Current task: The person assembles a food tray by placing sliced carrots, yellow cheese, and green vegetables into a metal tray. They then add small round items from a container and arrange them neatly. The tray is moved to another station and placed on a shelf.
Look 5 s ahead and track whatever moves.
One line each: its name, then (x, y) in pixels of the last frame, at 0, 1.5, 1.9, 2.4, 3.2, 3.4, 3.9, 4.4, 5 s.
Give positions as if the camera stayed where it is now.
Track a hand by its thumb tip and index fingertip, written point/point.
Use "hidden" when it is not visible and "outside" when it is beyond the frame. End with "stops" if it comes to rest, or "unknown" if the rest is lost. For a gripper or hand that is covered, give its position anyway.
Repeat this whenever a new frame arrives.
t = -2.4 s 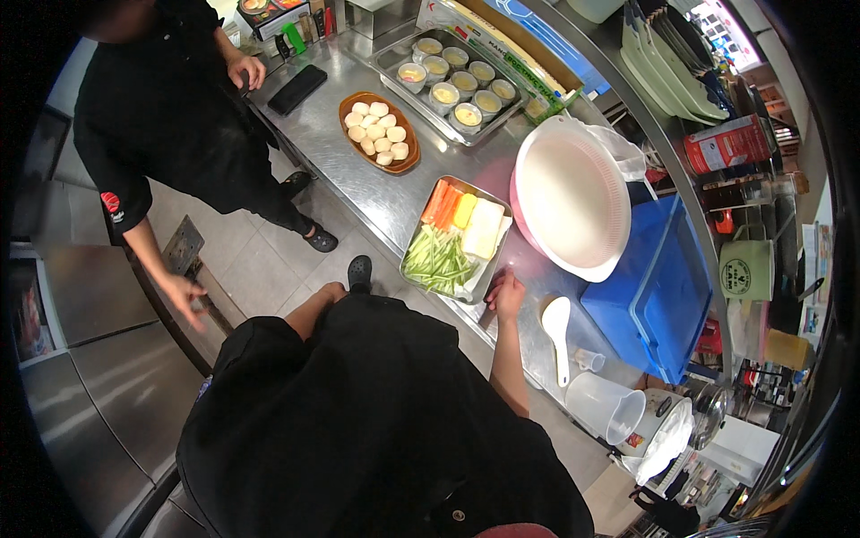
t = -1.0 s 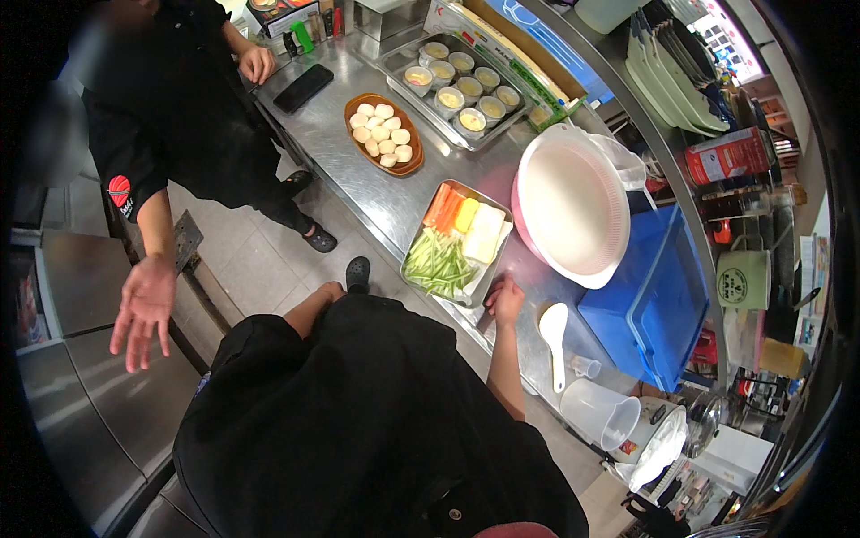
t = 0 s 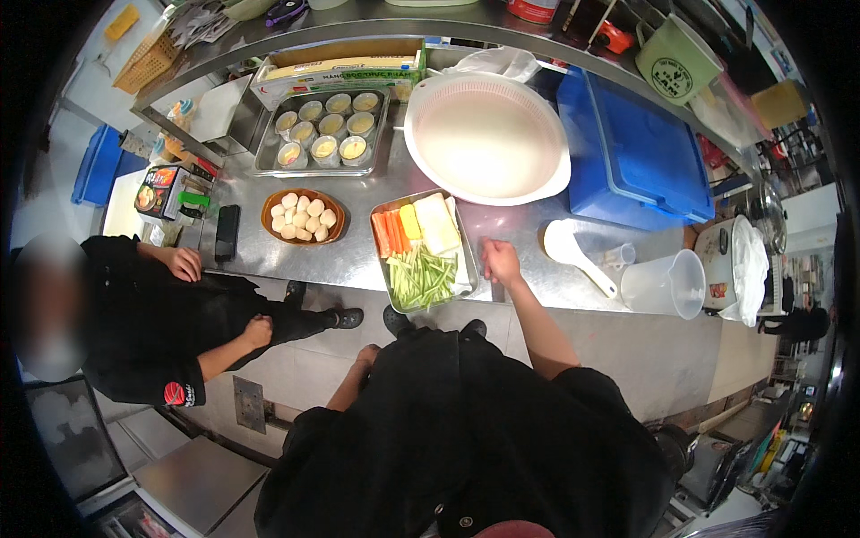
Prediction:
pink bowl with white colander: (486, 139) (504, 103) stops
white rice paddle: (574, 256) (574, 256) (574, 256) (574, 256) (574, 256) (574, 256) (573, 253) (521, 233) (501, 207)
left hand: (387, 351)/(381, 352) (388, 374)/(387, 376) (388, 378)/(387, 380) (380, 359)/(379, 360) (386, 362)/(380, 362) (394, 365)/(385, 368) (388, 356)/(380, 357) (395, 350)/(388, 350) (386, 363)/(382, 361)
right hand: (485, 238)/(484, 258) (502, 134)/(488, 132) (510, 144)/(490, 150) (507, 276)/(511, 259) (506, 270)/(513, 253) (507, 269)/(514, 253) (579, 268)/(596, 251) (542, 264)/(547, 254) (476, 234)/(480, 239)

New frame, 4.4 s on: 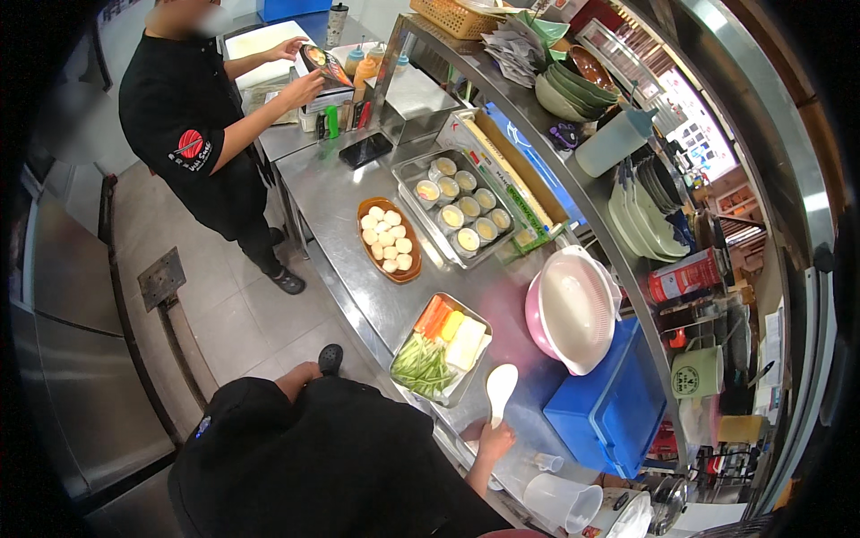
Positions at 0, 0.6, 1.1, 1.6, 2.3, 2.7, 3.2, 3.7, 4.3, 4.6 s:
white rice paddle: (500, 395) (509, 369) stops
metal tray of sliced vegetables: (441, 350) (439, 348) (439, 326) (444, 318) (444, 321) (450, 331) stops
brown oval dish of scallops: (388, 239) (388, 239) (388, 239) (388, 239) (388, 242) (384, 240) (329, 210) (321, 204) stops
left hand: (325, 384)/(317, 377) (306, 384)/(303, 379) (293, 369)/(288, 364) (315, 366)/(314, 367) (365, 241)/(356, 246) (360, 230)/(353, 230) (312, 189)/(310, 189) (300, 182)/(297, 189) (347, 235)/(346, 241) (385, 237)/(383, 240)
right hand: (491, 426)/(501, 423) (474, 371)/(472, 375) (467, 357)/(463, 361) (473, 346)/(472, 349) (472, 350)/(470, 354) (481, 358)/(479, 363) (484, 364)/(483, 367) (499, 281)/(503, 287) (472, 274)/(475, 278) (442, 272)/(449, 280)

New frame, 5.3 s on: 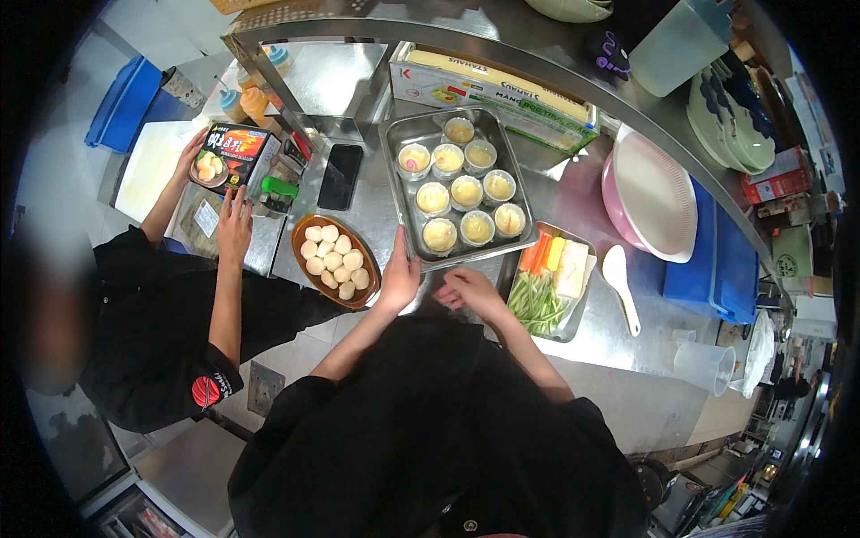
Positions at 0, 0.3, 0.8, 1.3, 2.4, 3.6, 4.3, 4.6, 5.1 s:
metal tray of sliced vegetables: (550, 281) (548, 282) (545, 292) (557, 256) (460, 176) stops
sheet of clear plastic wrap: hidden hidden hidden hidden (498, 78) (501, 105) (505, 104) (520, 108) (493, 119)
left hand: (416, 261)/(397, 230) (389, 237)/(384, 213) (391, 257)/(360, 246) (484, 248)/(482, 239) (441, 64)/(428, 69) (373, 47)/(393, 51) (376, 44)/(395, 47) (394, 48)/(407, 48) (374, 72)/(392, 67)
right hand: (450, 274)/(446, 276) (592, 293)/(598, 289) (574, 321)/(572, 334) (591, 292)/(590, 310) (575, 107)/(583, 113) (657, 161)/(659, 168) (662, 161)/(664, 169) (653, 154)/(657, 155) (603, 155)/(597, 151)

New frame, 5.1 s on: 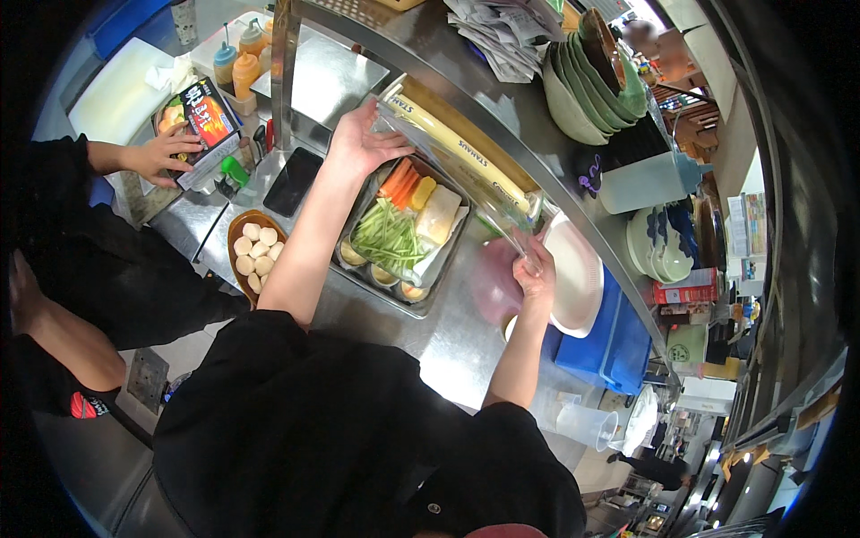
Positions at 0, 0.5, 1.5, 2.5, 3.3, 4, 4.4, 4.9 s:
metal tray of sliced vegetables: (404, 222) (404, 222) (404, 222) (404, 222) (426, 216) stops
sheet of clear plastic wrap: (457, 182) (479, 149) (400, 249) (407, 223) (426, 214) (416, 216) (417, 219) (423, 220)
left hand: (376, 99)/(391, 100) (405, 53)/(420, 40) (304, 236)/(295, 249) (359, 212)/(354, 215) (384, 204)/(372, 198) (373, 210)/(373, 204) (376, 214)/(375, 207) (379, 215)/(377, 208)
right hand: (537, 237)/(534, 233) (581, 183)/(577, 185) (458, 330)/(455, 327) (425, 272)/(425, 282) (444, 275)/(446, 285) (523, 219)/(529, 215) (516, 223)/(511, 227) (509, 230)/(505, 232)

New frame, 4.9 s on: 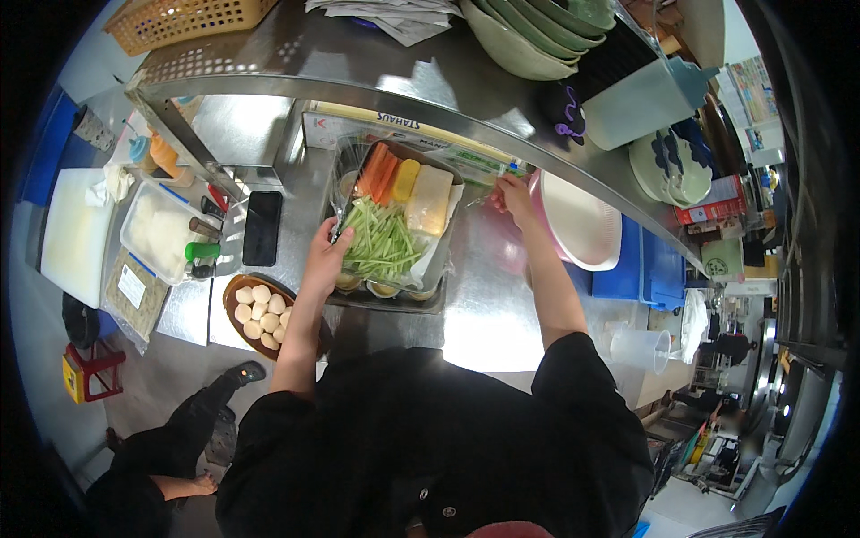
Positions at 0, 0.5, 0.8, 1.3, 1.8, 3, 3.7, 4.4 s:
metal tray of sliced vegetables: (396, 214) (400, 218) (404, 215) (403, 222) (419, 203) (449, 364) (398, 477) outside
sheet of clear plastic wrap: (399, 211) (400, 215) (402, 212) (400, 220) (419, 205) (452, 369) (398, 478) outside
small blue slide cutter: (513, 167) (516, 164) (456, 142) (321, 112) (322, 117) hidden hidden hidden
left hand: (350, 227)/(348, 218) (357, 229)/(350, 220) (368, 229)/(363, 220) (378, 229)/(373, 220) (380, 224)/(373, 216) (391, 390)/(374, 360) (342, 513)/(331, 498) outside
right hand: (498, 180)/(494, 183) (518, 164)/(520, 162) (460, 142)/(464, 138) (334, 117)/(338, 110) (480, 208)/(479, 194) (504, 340)/(482, 323) (345, 459)/(329, 454) (312, 519)/(317, 517)

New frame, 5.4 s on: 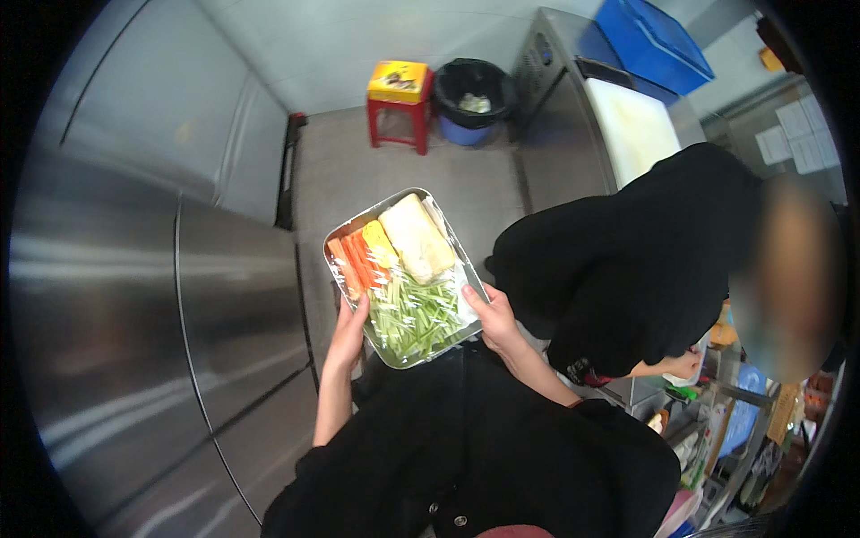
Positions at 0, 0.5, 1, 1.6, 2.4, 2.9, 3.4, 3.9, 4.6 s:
metal tray of sliced vegetables: (406, 278) (476, 175) (491, 134) (523, 171) (544, 231) (464, 324) (485, 273) hidden hidden
sheet of clear plastic wrap: (406, 278) (476, 175) (491, 134) (523, 171) (544, 231) (464, 324) (485, 273) hidden hidden
stainless steel fridge door: (564, 155) (564, 155) (559, 247) (485, 297) (420, 275) (463, 177) stops
left hand: (356, 287)/(355, 268) (423, 147)/(433, 154) (458, 98)/(458, 115) (503, 97)/(498, 116) (582, 161)/(554, 188) (513, 256)/(488, 278) (659, 286)/(679, 280) (651, 294)/(671, 289) (638, 302)/(662, 297)
right hand: (464, 288)/(454, 287) (512, 218)/(500, 210) (583, 316)/(581, 325) (518, 373)/(519, 371) (371, 351)/(388, 354) (355, 316)/(367, 312) (422, 291)/(433, 295) (540, 265)/(538, 265) (542, 341)/(552, 349)

